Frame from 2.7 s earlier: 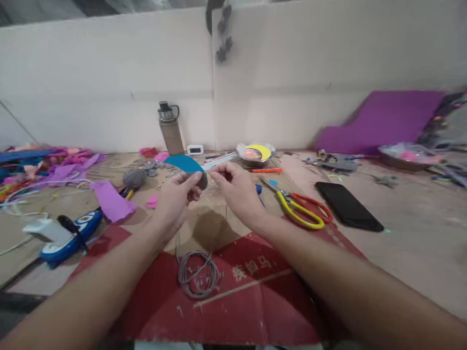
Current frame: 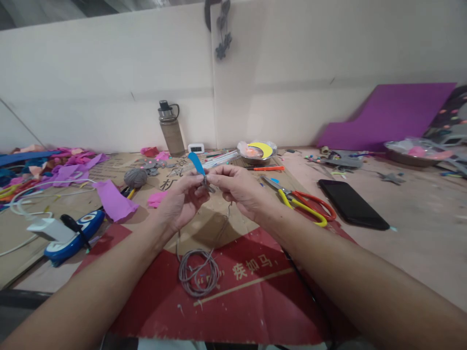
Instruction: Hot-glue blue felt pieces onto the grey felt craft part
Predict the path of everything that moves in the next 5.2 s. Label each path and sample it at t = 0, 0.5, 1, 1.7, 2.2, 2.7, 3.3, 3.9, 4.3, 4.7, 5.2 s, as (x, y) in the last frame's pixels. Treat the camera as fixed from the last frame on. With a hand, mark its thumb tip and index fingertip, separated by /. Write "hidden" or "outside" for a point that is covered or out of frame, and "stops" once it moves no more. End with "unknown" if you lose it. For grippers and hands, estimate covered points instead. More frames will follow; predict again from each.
blue and grey felt crescent: (198, 167) (206, 167) (211, 169) (216, 167) (214, 165) (216, 165) (220, 165) (217, 167) (211, 164) (189, 153) (194, 155)
blue hot glue gun: (259, 188) (259, 188) (259, 188) (259, 188) hidden hidden hidden hidden hidden (245, 190) (256, 178)
left hand: (205, 178)/(203, 177) (212, 177)/(208, 183) (211, 178)/(210, 181) (210, 176)/(208, 180) (202, 173)/(199, 177) (203, 173)/(197, 177) (205, 175)/(202, 177) (203, 175)/(197, 177) (198, 170)/(194, 172) (180, 163)/(174, 165) unknown
right hand: (206, 176)/(212, 181) (211, 178)/(221, 180) (209, 174)/(216, 181) (209, 175)/(212, 182) (211, 178)/(212, 182) (214, 171)/(224, 178) (216, 170)/(226, 185) (210, 178)/(226, 181) (213, 179)/(218, 181) (245, 180)/(251, 194) (253, 190)/(255, 187)

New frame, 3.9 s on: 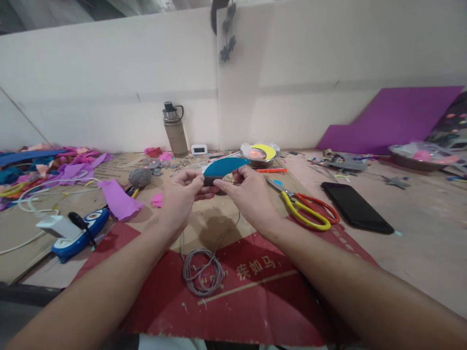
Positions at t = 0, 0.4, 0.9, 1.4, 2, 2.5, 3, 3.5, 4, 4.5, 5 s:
blue and grey felt crescent: (221, 168) (215, 165) (194, 153) (198, 156) (203, 158) stops
blue hot glue gun: hidden hidden (248, 191) (259, 179) (235, 175) (230, 179) (235, 177) (241, 173) (243, 172) (243, 172) (239, 174)
left hand: (208, 175)/(202, 177) (202, 171)/(198, 172) (184, 163)/(179, 165) unknown
right hand: (214, 179)/(230, 182) (217, 180)/(222, 182) (248, 181)/(254, 195) (256, 191)/(258, 189) (230, 193)/(227, 186) (225, 196)/(223, 189) (229, 193)/(228, 188) (232, 191)/(234, 191) (232, 189)/(235, 188) (232, 189)/(234, 189) (230, 192)/(233, 191)

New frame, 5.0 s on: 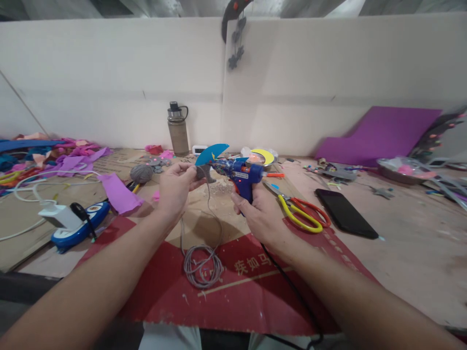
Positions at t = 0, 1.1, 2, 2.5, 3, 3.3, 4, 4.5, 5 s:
blue and grey felt crescent: (207, 157) (207, 157) (206, 157) (211, 164) (216, 164) (218, 163) (223, 166) (220, 167) (219, 167)
blue hot glue gun: (243, 175) (245, 175) (247, 187) (255, 197) stops
left hand: (199, 165)/(195, 169) (199, 166)/(194, 170) (196, 165)/(192, 168) (198, 170)/(199, 169) (205, 169)/(200, 172) (208, 169)/(202, 172) (210, 172)/(208, 174) (219, 174)/(215, 177) (218, 173)/(214, 172)
right hand: (233, 191)/(235, 191) (234, 190)/(236, 189) (243, 194)/(248, 196) (202, 186)/(214, 178) (225, 169)/(225, 175) (225, 168)/(224, 173) (228, 168)/(233, 176) (225, 171)/(227, 178) (222, 173)/(223, 178)

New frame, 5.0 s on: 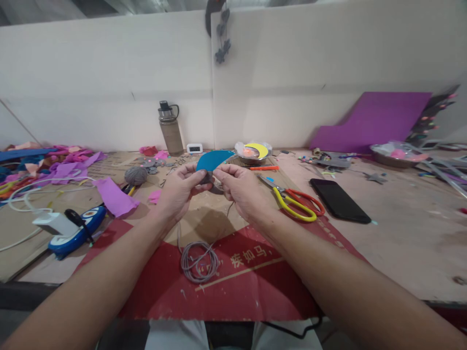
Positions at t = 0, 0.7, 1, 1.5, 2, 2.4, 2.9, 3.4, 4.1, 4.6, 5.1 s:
blue and grey felt crescent: (209, 164) (208, 169) (206, 170) (205, 169) (205, 170) (207, 169) (210, 169) (202, 170) stops
left hand: (209, 170)/(206, 169) (213, 174)/(208, 178) (212, 179)/(216, 173) (209, 169)/(214, 171) (207, 169)/(215, 172) (211, 171)/(220, 173) (221, 185)/(222, 173) (211, 173)/(209, 174) (208, 172)/(207, 178) (203, 169)/(202, 177) (206, 171)/(205, 177)
right hand: (213, 170)/(214, 175) (212, 177)/(210, 179) (217, 176)/(214, 179) (215, 176)/(214, 177) (217, 174)/(217, 178) (220, 169)/(222, 173) (223, 166)/(226, 170) (217, 170)/(219, 175) (224, 166)/(227, 169) (221, 167)/(222, 170) (221, 165)/(220, 168)

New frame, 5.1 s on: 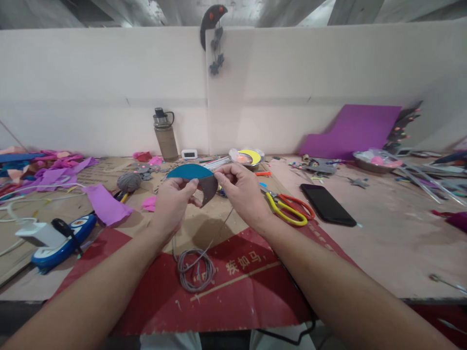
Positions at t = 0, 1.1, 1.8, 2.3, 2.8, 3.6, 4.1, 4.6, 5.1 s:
blue and grey felt crescent: (196, 176) (191, 176) (197, 173) (196, 174) (199, 173) (178, 164) (162, 160) (148, 163) (147, 163)
coiled grey cord: (196, 268) (195, 269) (195, 270) (195, 270) (194, 268) (196, 266) (202, 260) (206, 230) (205, 277)
left hand: (202, 178)/(201, 184) (205, 181)/(203, 184) (201, 180)/(196, 180) (206, 179)/(201, 182) (209, 179)/(206, 181) (186, 165)/(186, 168) (171, 163)/(168, 166) (159, 164)/(154, 169) (157, 163)/(151, 166)
right hand: (216, 172)/(215, 175) (208, 178)/(209, 184) (211, 177)/(218, 183) (211, 178)/(216, 184) (215, 177)/(216, 183) (213, 200)/(209, 208) (208, 157)/(203, 171) unknown

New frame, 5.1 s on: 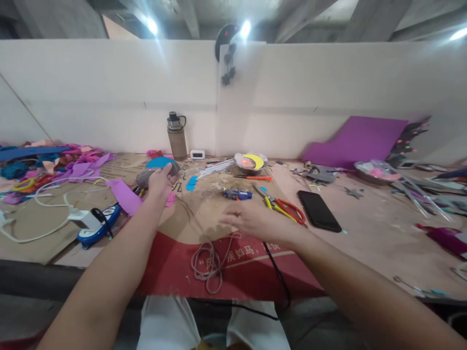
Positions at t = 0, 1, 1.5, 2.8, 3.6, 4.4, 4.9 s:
blue and grey felt crescent: (163, 164) (186, 166) (189, 168) (189, 168) (177, 174) stops
coiled grey cord: (209, 262) (210, 259) (209, 255) (209, 254) (209, 245) stops
blue hot glue gun: (238, 195) (238, 174) (235, 181) (235, 183) (245, 182) (241, 185) (242, 186)
left hand: (172, 164)/(167, 167) (196, 167)/(192, 172) (201, 168)/(197, 171) (201, 169)/(197, 171) (191, 173)/(188, 174) stops
right hand: (218, 217)/(227, 224) (231, 185)/(228, 183) (230, 192)/(227, 190) (229, 192)/(228, 197) (238, 195)/(235, 200) stops

